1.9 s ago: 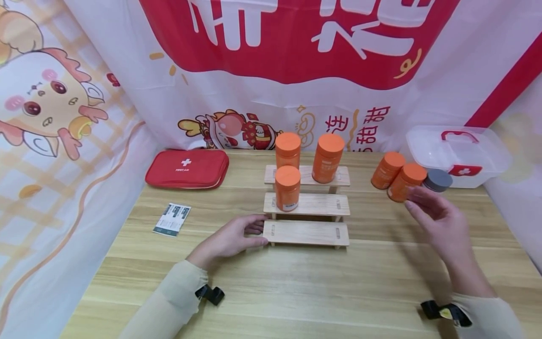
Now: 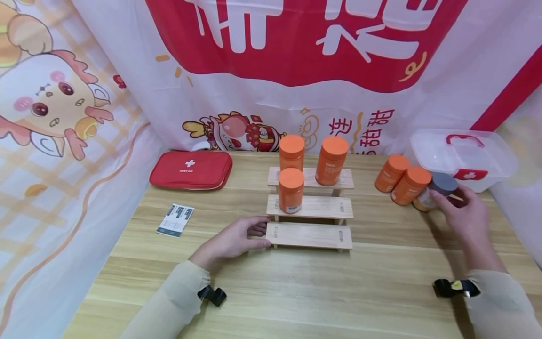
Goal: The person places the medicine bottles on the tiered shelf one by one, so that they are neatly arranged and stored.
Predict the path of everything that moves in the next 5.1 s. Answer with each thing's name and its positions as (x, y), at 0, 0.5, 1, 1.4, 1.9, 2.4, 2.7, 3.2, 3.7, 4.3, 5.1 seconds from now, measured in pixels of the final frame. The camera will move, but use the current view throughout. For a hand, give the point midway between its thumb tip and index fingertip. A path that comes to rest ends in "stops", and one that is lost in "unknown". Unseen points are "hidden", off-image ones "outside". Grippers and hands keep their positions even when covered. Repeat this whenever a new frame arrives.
gray-lidded medicine bottle: (434, 192) (437, 193) (445, 198) (448, 202) (438, 203) (412, 200) (394, 197) (373, 192) (352, 189) (336, 191) (331, 192)
right hand: (436, 182) (440, 182) (447, 188) (451, 194) (442, 194) (415, 190) (397, 188) (375, 182) (354, 181) (336, 183) (330, 184)

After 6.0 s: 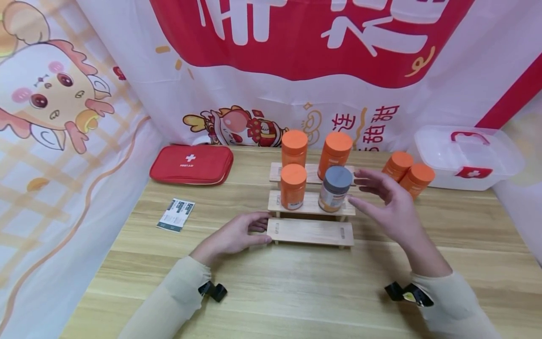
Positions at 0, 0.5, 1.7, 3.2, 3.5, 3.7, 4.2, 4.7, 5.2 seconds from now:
orange medicine bottle: (415, 181) (415, 181) (415, 181) (416, 184) (419, 186) (421, 188) (425, 195) (418, 202) (409, 209)
right hand: (349, 184) (388, 187) (425, 182) (418, 172) unknown

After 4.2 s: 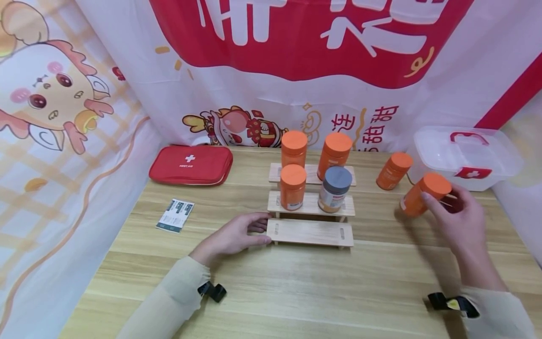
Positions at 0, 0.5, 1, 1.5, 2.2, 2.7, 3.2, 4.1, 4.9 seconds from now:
orange medicine bottle: (425, 195) (419, 202) (408, 209) (389, 213) (354, 222) (331, 227) (310, 226) (293, 221) (290, 220)
right hand: (427, 184) (422, 194) (409, 200) (387, 207) (355, 217) (330, 223) (309, 223) (290, 218) (289, 215)

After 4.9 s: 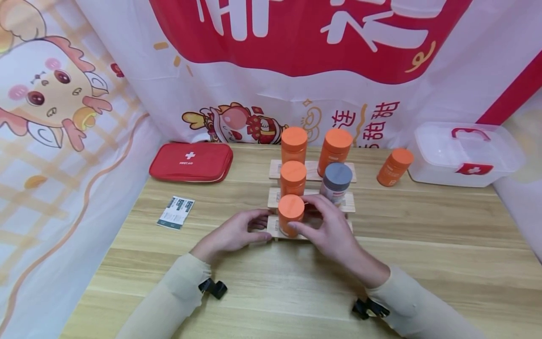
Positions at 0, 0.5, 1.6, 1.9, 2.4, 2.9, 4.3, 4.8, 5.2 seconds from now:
right hand: (289, 212) (289, 212) (338, 219) (360, 212) (391, 191) (404, 177) (391, 157) stops

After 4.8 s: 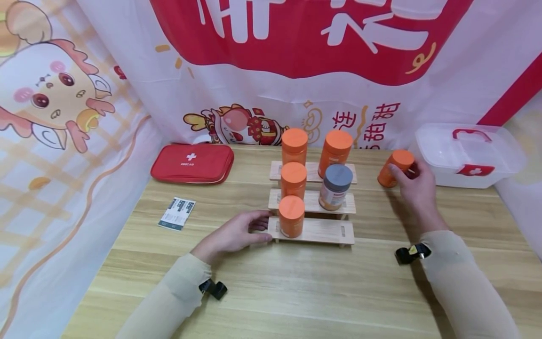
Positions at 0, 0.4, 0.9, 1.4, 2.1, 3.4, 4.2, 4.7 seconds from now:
orange medicine bottle: (395, 169) (396, 169) (402, 173) (404, 178) (401, 188) (363, 218) (335, 223) (333, 220)
right hand: (393, 157) (393, 157) (401, 161) (405, 167) (402, 178) (361, 210) (332, 216) (333, 216)

